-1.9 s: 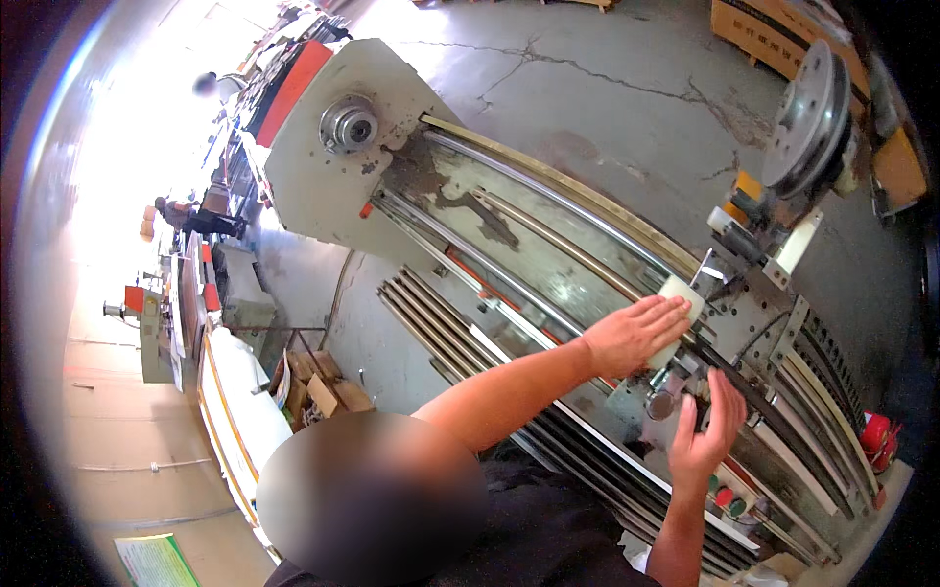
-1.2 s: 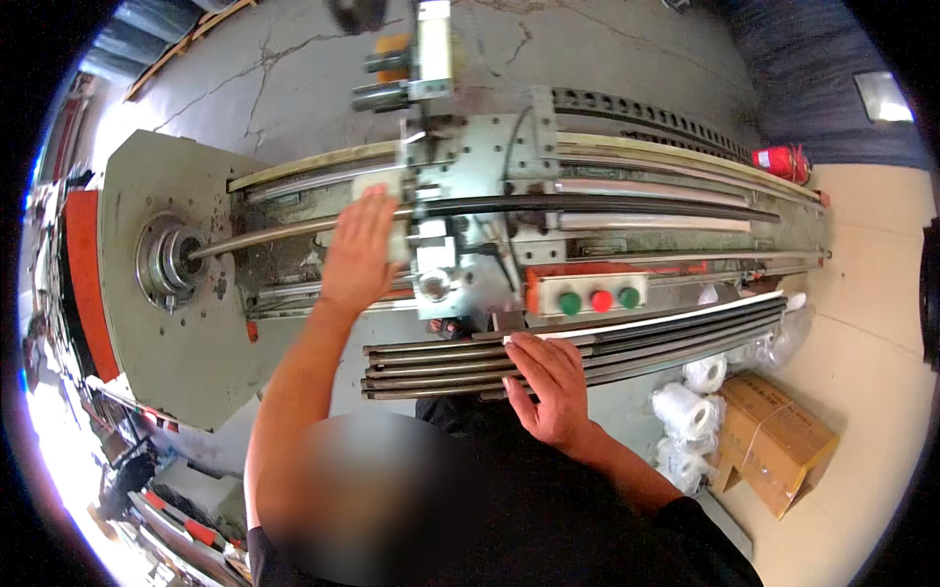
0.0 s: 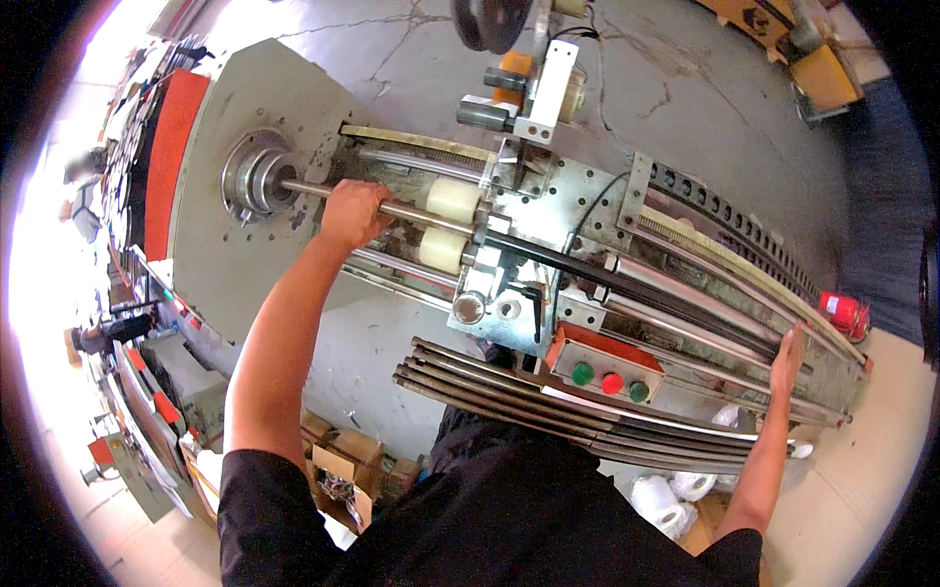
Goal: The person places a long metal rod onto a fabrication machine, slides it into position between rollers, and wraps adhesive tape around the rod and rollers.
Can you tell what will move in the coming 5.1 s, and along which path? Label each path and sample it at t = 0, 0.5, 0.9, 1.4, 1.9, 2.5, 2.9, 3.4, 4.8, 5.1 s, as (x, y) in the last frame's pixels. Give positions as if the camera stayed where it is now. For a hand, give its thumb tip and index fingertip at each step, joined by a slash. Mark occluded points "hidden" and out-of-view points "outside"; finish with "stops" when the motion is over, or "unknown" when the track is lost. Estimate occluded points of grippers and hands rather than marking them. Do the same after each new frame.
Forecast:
long metal rod with black wrap: (551, 257) (536, 254) (528, 249) (518, 242) (516, 246) (507, 237) (504, 234) (501, 228) (489, 212) (482, 210)
left hand: (385, 220)/(382, 207) (363, 215)/(355, 205) (384, 222)/(376, 209) (428, 233)/(420, 217) (322, 206)/(317, 194) (427, 236)/(421, 214) (359, 211)/(349, 198) (345, 208)/(341, 192) (436, 217)/(429, 197) (425, 208)/(420, 196)
right hand: (789, 332)/(798, 320) (771, 335)/(780, 319) (735, 325)/(743, 305) (649, 301)/(661, 274) (648, 300)/(662, 275) (612, 286)/(630, 262) (599, 282)/(620, 256) (643, 286)/(663, 266) (575, 261)/(604, 233) (547, 247)/(575, 220)

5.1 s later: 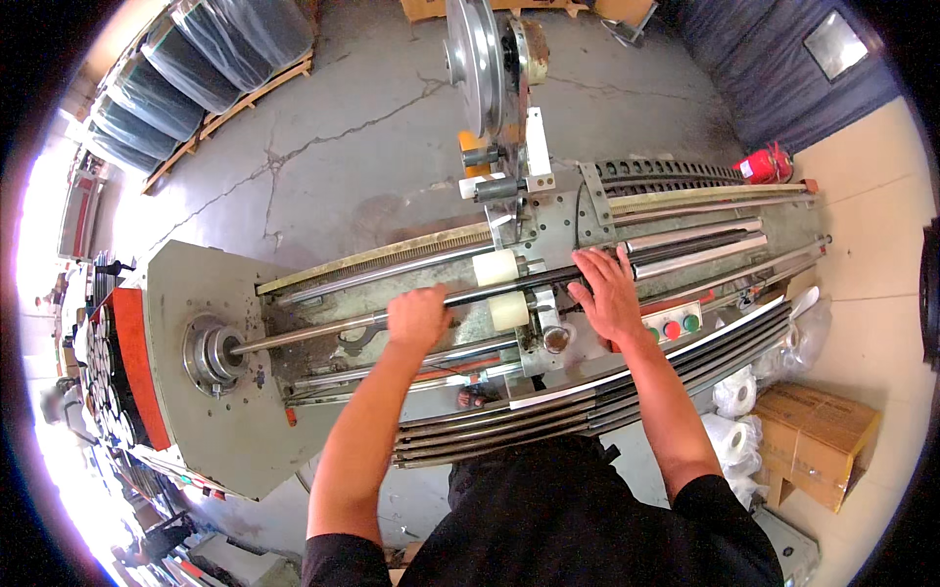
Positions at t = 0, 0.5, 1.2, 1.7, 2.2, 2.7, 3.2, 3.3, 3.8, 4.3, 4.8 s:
long metal rod with black wrap: (502, 288) (504, 287) (472, 291) (476, 291) (428, 301) (429, 303) (472, 293) (477, 294) (422, 304) (440, 295) (442, 298)
left hand: (446, 313)/(435, 305) (305, 346)/(294, 340) (437, 311)/(430, 303) (296, 347)/(286, 338) (479, 295)/(473, 289) (326, 341)/(315, 334) (399, 342)/(384, 311) (453, 333)/(440, 298) (366, 329)/(359, 320) (329, 344)/(315, 333) (496, 299)/(482, 287)
right hand: (573, 286)/(581, 255) (620, 264)/(628, 241) (560, 281)/(573, 251) (606, 268)/(619, 242) (566, 281)/(572, 253) (563, 286)/(572, 257) (574, 280)/(588, 252) (572, 281)/(586, 252) (577, 280)/(588, 251) (578, 273)/(590, 249) (564, 282)/(574, 255)

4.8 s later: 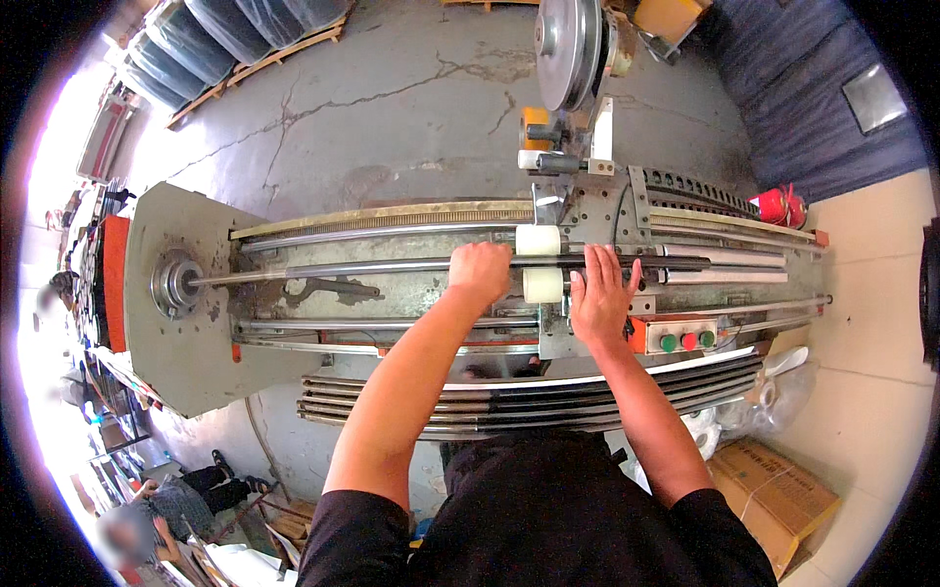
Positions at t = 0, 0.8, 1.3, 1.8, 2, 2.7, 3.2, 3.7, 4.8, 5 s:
long metal rod with black wrap: (448, 264) (478, 266) (475, 260) (450, 264) (454, 263) (424, 266) (414, 264) (400, 261) (393, 259) (373, 258)
left hand: (503, 279)/(491, 264) (338, 293)/(325, 278) (505, 285)/(498, 258) (312, 285)/(299, 276) (310, 290)/(295, 277) (474, 283)/(464, 258) (289, 285)/(279, 275) (432, 290)/(434, 253) (398, 276)/(388, 255) (492, 278)/(486, 249)

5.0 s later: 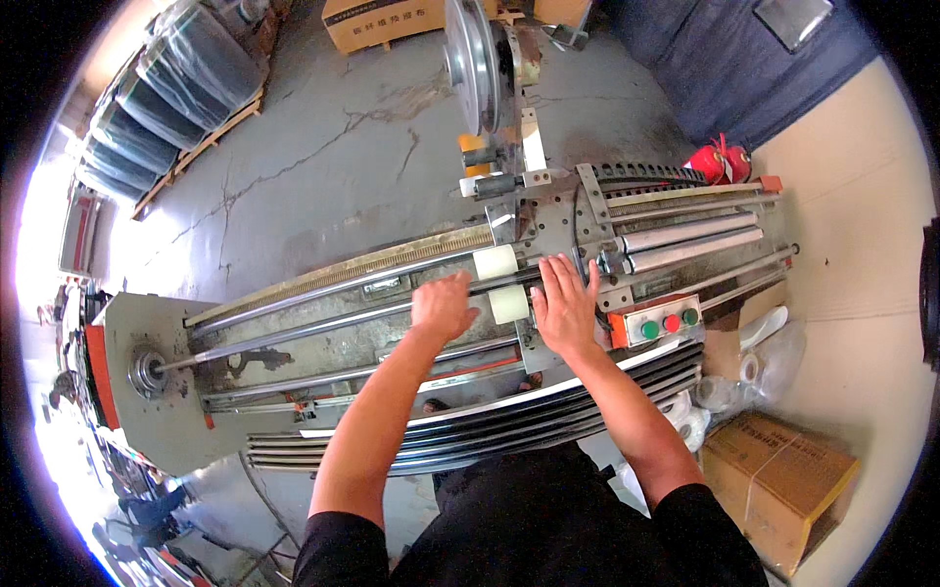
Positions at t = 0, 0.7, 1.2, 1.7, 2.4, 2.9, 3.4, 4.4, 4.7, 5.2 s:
long metal rod with black wrap: (352, 318) (355, 331) (366, 321) (352, 323) (358, 317) (362, 318) (366, 296) (351, 303) (342, 305) (339, 312)
short strip of adhesive tape: hidden (500, 223) (504, 222) (520, 222) (532, 376) (573, 333) (556, 330) (526, 331) (503, 303) (496, 295)
left hand: (470, 313)/(458, 287) (316, 349)/(302, 319) (416, 329)/(408, 296) (483, 321)/(476, 295) (483, 320)/(479, 278) (478, 321)/(473, 274) (469, 308)/(461, 257) (488, 284)/(478, 247) (488, 277)/(478, 261) (491, 279)/(488, 287)
right hand: (536, 290)/(547, 263) (489, 233)/(499, 246) (487, 244)/(505, 232) (520, 223)/(520, 239) (536, 384)/(532, 375) (586, 355)/(580, 336) (566, 338)/(557, 326) (519, 350)/(536, 332) (498, 316)/(516, 306) (493, 312)/(509, 301)

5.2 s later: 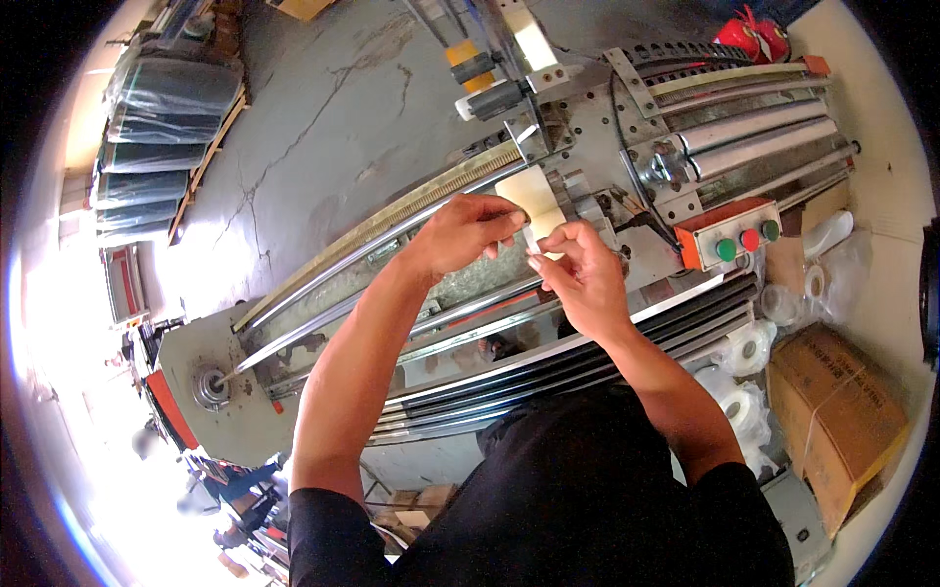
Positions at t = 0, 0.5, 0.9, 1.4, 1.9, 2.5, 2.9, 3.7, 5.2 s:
long metal rod with black wrap: (352, 304) (358, 307) (359, 306) (353, 310) (357, 312) (375, 300) (375, 297) (372, 313) (542, 412)
short strip of adhesive tape: (530, 239) (512, 195) (534, 236) (557, 270) (552, 256) hidden hidden hidden hidden
left hand: (523, 218)/(524, 224) (512, 221)/(512, 230) (513, 219)/(499, 223) (516, 222)/(500, 223) (529, 229)/(521, 217) (531, 232)/(520, 239) (527, 231)/(516, 242) (524, 259)/(519, 236) (492, 416)/(494, 415)
right hand: (533, 259)/(551, 241) (537, 177)/(531, 189) (562, 217)/(553, 230) (577, 244)/(571, 263) (553, 227)/(542, 231) (553, 466)/(529, 457) (622, 261)/(625, 249) (436, 295)/(436, 281) (738, 313)/(731, 317)

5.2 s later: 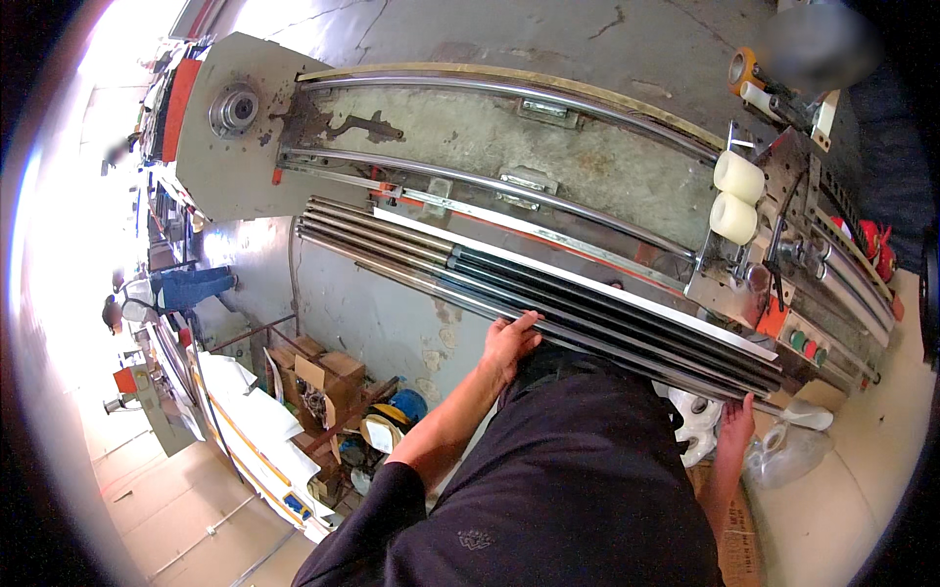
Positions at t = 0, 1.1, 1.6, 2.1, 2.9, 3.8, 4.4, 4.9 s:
long metal rod with black wrap: (566, 343) (558, 361) stops
long metal rod with black wrap: (521, 279) (521, 279) (477, 258) (443, 247) (487, 289) (697, 303) (753, 273) (735, 253)
left hand: (533, 312)/(531, 314) (441, 279)/(444, 303) (338, 200)/(333, 211) (334, 208)/(327, 213) (293, 213)/(296, 221) (357, 186)/(365, 184) (448, 140)/(452, 133) (462, 125)/(462, 119)
right hand: (752, 393)/(742, 392) (704, 343)/(693, 360) (538, 296)/(542, 306) (507, 275)/(520, 270) (455, 292)/(465, 268) (686, 291)/(691, 289) (773, 263)/(775, 252) (750, 246)/(756, 232)

